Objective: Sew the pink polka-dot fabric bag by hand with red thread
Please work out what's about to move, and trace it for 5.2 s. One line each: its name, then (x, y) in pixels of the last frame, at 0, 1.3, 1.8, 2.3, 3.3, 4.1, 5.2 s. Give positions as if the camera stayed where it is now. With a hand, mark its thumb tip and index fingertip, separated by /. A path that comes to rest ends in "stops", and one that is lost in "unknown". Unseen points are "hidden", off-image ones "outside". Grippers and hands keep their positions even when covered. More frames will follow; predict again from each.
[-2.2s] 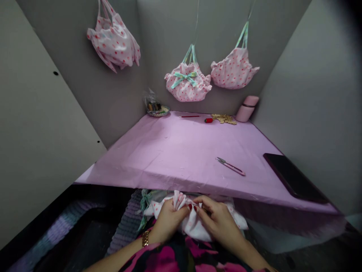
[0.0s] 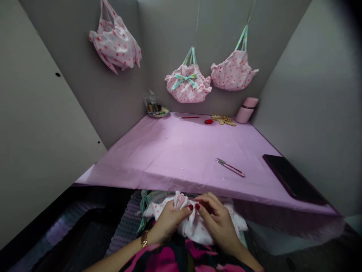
needle with red thread: (194, 202) hidden hidden (219, 210) hidden hidden hidden

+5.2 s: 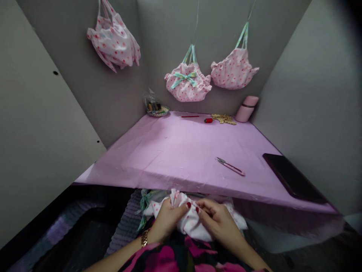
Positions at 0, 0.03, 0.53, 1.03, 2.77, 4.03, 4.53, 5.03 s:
needle with red thread: hidden hidden (194, 203) (194, 204) (211, 231) hidden hidden (220, 221)
right hand: (197, 208)/(191, 209) (197, 207)/(191, 209) (197, 207)/(195, 213) (196, 207)/(193, 211) (250, 237)/(247, 234) unknown

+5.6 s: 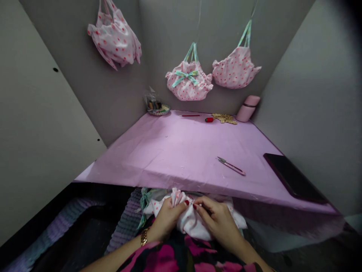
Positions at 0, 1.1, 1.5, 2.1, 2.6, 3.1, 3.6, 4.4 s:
right hand: (198, 206)/(192, 209) (201, 203)/(195, 206) (201, 207)/(192, 205) (198, 207)/(192, 200) (197, 208)/(193, 210) (199, 208)/(195, 211) (195, 207)/(194, 210) (195, 207)/(191, 198)

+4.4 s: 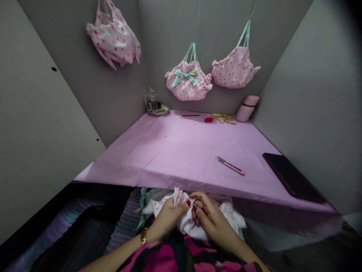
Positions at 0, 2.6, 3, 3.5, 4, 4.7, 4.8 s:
pink polka-dot fabric bag: (189, 216) (196, 215) (195, 214) (198, 215) (204, 210) (207, 216) (208, 216)
needle with red thread: (193, 202) hidden hidden (207, 220) (225, 214) (223, 209) (222, 208)
left hand: (191, 204)/(191, 207) (185, 197)/(185, 199) (180, 193)/(182, 192) (184, 196)/(187, 198) unknown

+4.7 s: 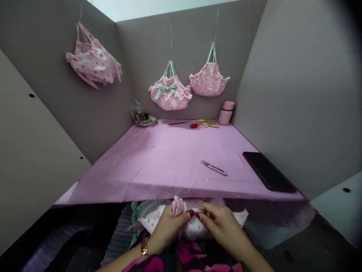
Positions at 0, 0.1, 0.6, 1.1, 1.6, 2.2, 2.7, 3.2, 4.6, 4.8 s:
needle with red thread: (205, 212) (204, 211) (201, 208) (211, 220) (197, 208) (194, 210) (193, 210) stops
left hand: (194, 212)/(195, 215) (193, 212)/(195, 214) (187, 206)/(191, 208) (185, 206)/(189, 208) (187, 209)/(189, 211) (188, 210)/(190, 211) (187, 208)/(190, 209) (188, 210)/(188, 214) (187, 210)/(187, 215) (188, 212)/(188, 217)
right hand: (197, 214)/(197, 220) (200, 212)/(203, 222) (206, 212)/(203, 210) (219, 215)/(215, 221) (201, 208)/(197, 202) (199, 209)/(198, 215) (198, 213)/(190, 214) (199, 213)/(189, 209) (196, 215)/(190, 216) (196, 216)/(190, 219)

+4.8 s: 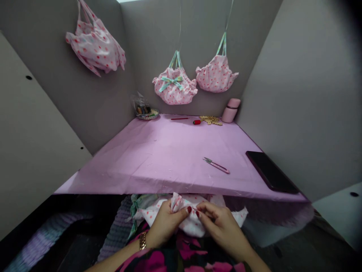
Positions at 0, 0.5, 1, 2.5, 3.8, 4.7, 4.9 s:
needle with red thread: (195, 209) (194, 209) (194, 211) (197, 208) (203, 214) (193, 213) (194, 215)
left hand: (191, 208)/(190, 212) (191, 207)/(190, 212) (192, 209)/(191, 213) (188, 207)/(187, 210) (186, 204)/(185, 207) (187, 214)/(194, 209) (187, 215)/(194, 208)
right hand: (198, 212)/(192, 214) (197, 211)/(195, 219) (197, 213)/(194, 218) (207, 200)/(205, 203) (219, 201)/(220, 198) (198, 216)/(198, 223) (199, 207)/(195, 195)

